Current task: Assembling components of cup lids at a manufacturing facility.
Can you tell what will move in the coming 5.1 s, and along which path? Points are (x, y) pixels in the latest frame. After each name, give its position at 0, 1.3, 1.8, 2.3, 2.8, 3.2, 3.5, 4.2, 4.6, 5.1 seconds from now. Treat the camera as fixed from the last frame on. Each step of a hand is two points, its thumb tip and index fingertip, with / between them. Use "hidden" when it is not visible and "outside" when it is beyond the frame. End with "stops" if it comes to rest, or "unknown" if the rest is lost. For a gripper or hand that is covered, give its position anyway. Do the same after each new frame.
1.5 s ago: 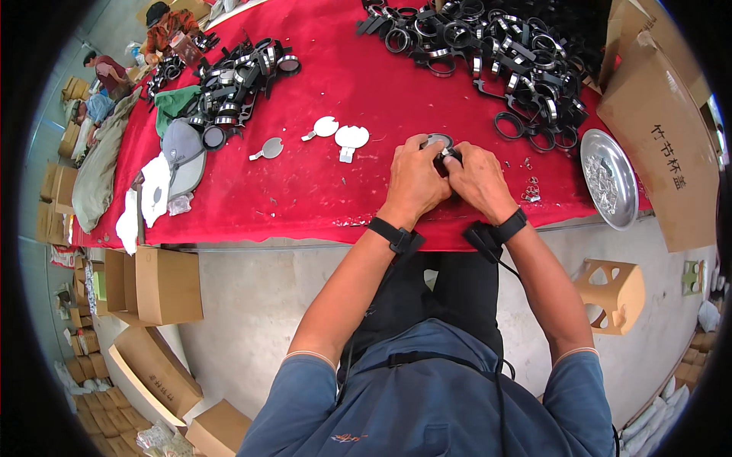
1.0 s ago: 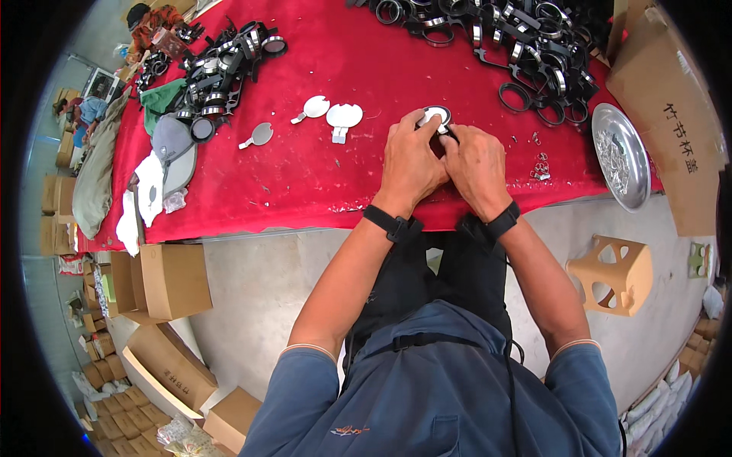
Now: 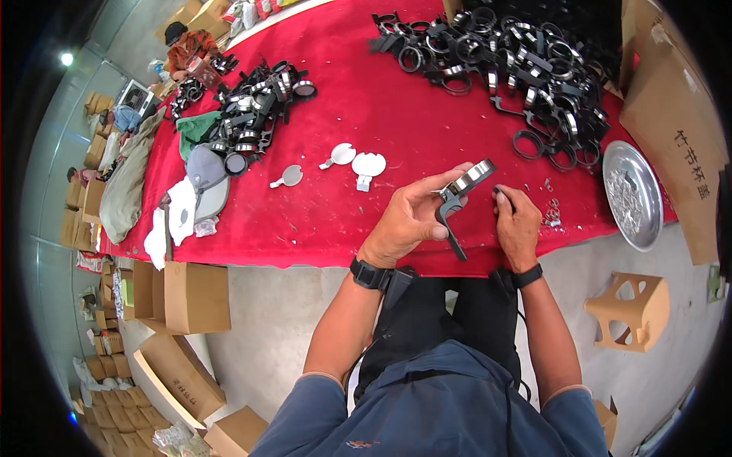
black ring lid with metal flap: (467, 185) (270, 146) stops
black plastic handle piece: (496, 192) (492, 192) (536, 178) stops
black lid ring with handle: (527, 144) (523, 143) (418, 222) (466, 171) (463, 179) (463, 182) (457, 179) (442, 176) (443, 175) (454, 188)
round metal flap with tab: (342, 154) (342, 154) (342, 154) (355, 149) (377, 154) (439, 193) (467, 162) (456, 175) (460, 175) (458, 185)
left hand: (448, 236)/(461, 169) (515, 152)/(511, 140) (402, 198)/(410, 213) (353, 150)/(344, 143) (371, 153)/(372, 146) (435, 186)/(437, 179) (437, 191)/(423, 165) (441, 186)/(437, 166) (439, 184)/(436, 165) (444, 197)/(442, 178)
right hand: (502, 195)/(499, 186) (495, 197)/(493, 189) (456, 233)/(461, 205) (479, 197)/(487, 186) (467, 204)/(478, 180) (457, 213)/(457, 198) (484, 174)/(486, 165) (458, 186)/(461, 183) (455, 188)/(460, 181) (469, 168)/(475, 178)

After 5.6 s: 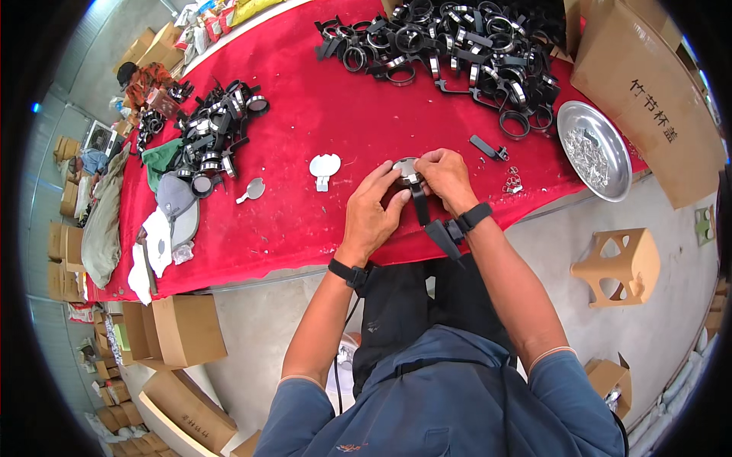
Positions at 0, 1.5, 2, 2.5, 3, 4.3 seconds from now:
left hand: (405, 195)/(396, 169) (420, 200)/(407, 166) unknown
right hand: (416, 162)/(419, 165) (510, 190)/(511, 185) (507, 200)/(504, 187) (507, 177)/(507, 174) (490, 164)/(486, 159) (440, 172)/(437, 167)

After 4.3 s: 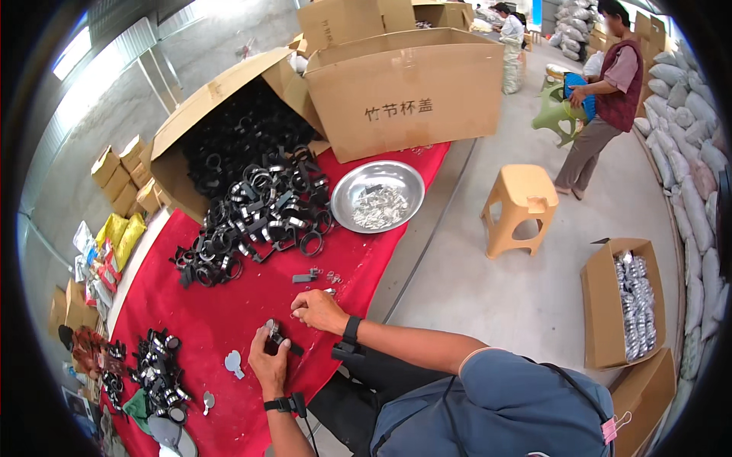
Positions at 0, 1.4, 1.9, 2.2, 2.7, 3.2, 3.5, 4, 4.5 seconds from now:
left hand: (286, 344)/(268, 328) (281, 325)/(277, 317) (277, 326)/(274, 315) (277, 327)/(274, 316) (275, 327)/(273, 317) stops
right hand: (295, 310)/(293, 308) (286, 317)/(279, 314) (283, 318)/(276, 316) (287, 318)/(280, 314) (297, 330)/(291, 321) (321, 307)/(314, 298) (392, 195)/(392, 190) (396, 212)/(397, 208) (393, 205)/(392, 203)

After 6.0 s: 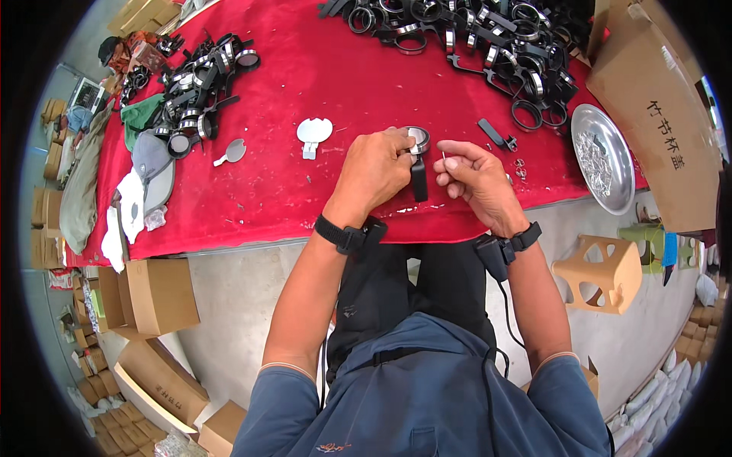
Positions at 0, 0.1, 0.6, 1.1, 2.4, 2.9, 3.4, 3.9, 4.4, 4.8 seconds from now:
black plastic handle piece: (494, 134) (494, 134) (494, 134) (494, 134) (494, 134) (494, 134) (494, 134) (485, 125) (443, 147) (443, 153)
thin metal hinge pin: (444, 157) (444, 157) (431, 156) (427, 154) (422, 151) hidden hidden hidden hidden hidden
left hand: (408, 156)/(414, 137) (408, 156)/(413, 137) (409, 157)/(411, 138) (409, 157)/(411, 138) (406, 153)/(410, 141) (412, 154)/(418, 138) (409, 151)/(413, 135) (418, 184)/(417, 136) (433, 182)/(420, 136) (441, 180)/(426, 138)
right hand: (448, 161)/(438, 147) (447, 161)/(438, 148) (437, 163)/(430, 152) (435, 160)/(430, 148) (427, 150)/(422, 148) (428, 163)/(426, 152) (442, 156)/(442, 136) (495, 136)/(494, 127) (450, 158)/(443, 141) (456, 158)/(453, 145)

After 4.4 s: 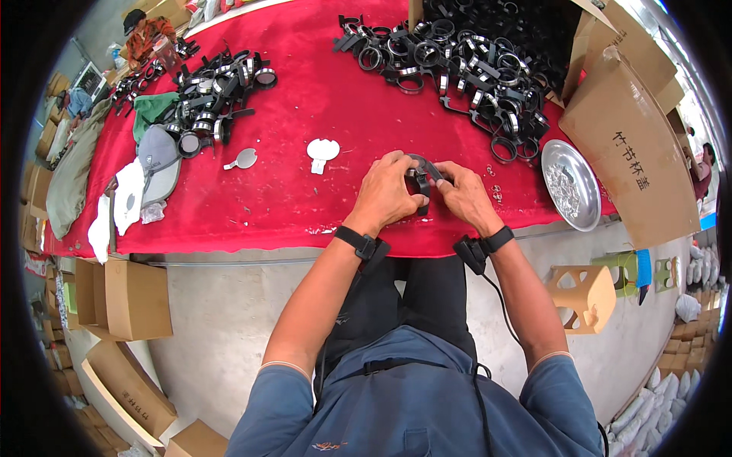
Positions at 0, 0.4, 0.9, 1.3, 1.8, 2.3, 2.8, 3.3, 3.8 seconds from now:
black plastic handle piece: (432, 173) (432, 178) (429, 175) (425, 183) (458, 188) (454, 177) (446, 176) (442, 179) (440, 177)
black lid ring with handle: (417, 168) (415, 169) (415, 166) (414, 168) (416, 169) (235, 102) hidden hidden hidden
black lid ring with handle: hidden hidden hidden hidden hidden hidden hidden (381, 66) (398, 114)
left hand: (422, 202)/(413, 163) (429, 201)/(418, 165) (421, 185)/(421, 165) (425, 198)/(416, 167) (408, 210)/(402, 154) (254, 114)/(231, 91) (336, 107)/(324, 80) (376, 81)/(374, 77) (371, 121)/(374, 119)
right hand: (437, 183)/(432, 169) (442, 182)/(439, 173) (421, 181)/(437, 180) (429, 189)/(439, 192) (462, 184)/(455, 188) (457, 173)/(453, 180) (447, 175)/(444, 179) (439, 179)/(439, 186) (438, 178)/(440, 178)

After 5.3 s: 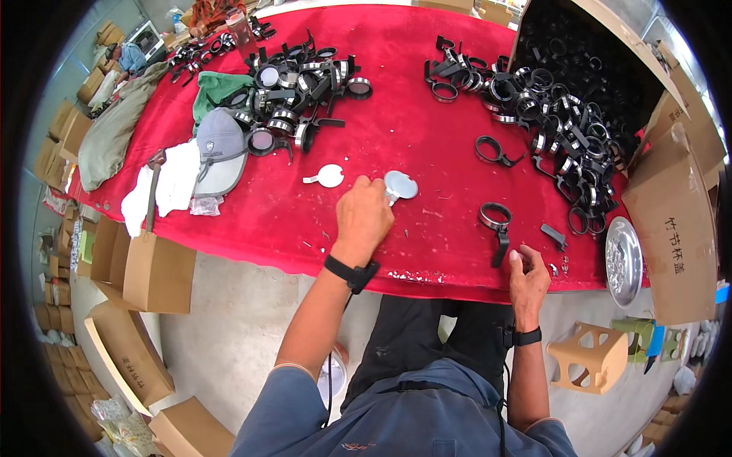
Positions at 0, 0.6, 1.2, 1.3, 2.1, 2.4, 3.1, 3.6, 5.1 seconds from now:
round metal flap with tab: (398, 184) (389, 162) (527, 250) (527, 250) (526, 250) (521, 225) (503, 217) (500, 220) (500, 225)
black lid ring with handle: (495, 217) (495, 217) (495, 217) (495, 217) (491, 215) (499, 222) (495, 221) (500, 227) (504, 229)
left hand: (385, 198)/(380, 193) (373, 178)/(368, 172) (500, 274)/(507, 275) (505, 277)/(512, 277) (479, 226)/(476, 204) (489, 227)/(481, 203) (483, 225)/(483, 207) (480, 226)/(484, 208) (492, 221)/(487, 216)
right hand: (513, 253)/(522, 246) (524, 270)/(528, 263) (517, 276)/(512, 259) (519, 276)/(516, 259) (534, 264)/(536, 256) (530, 236)/(536, 228) (507, 225)/(507, 224) (501, 230)/(501, 228) (510, 225)/(507, 215)

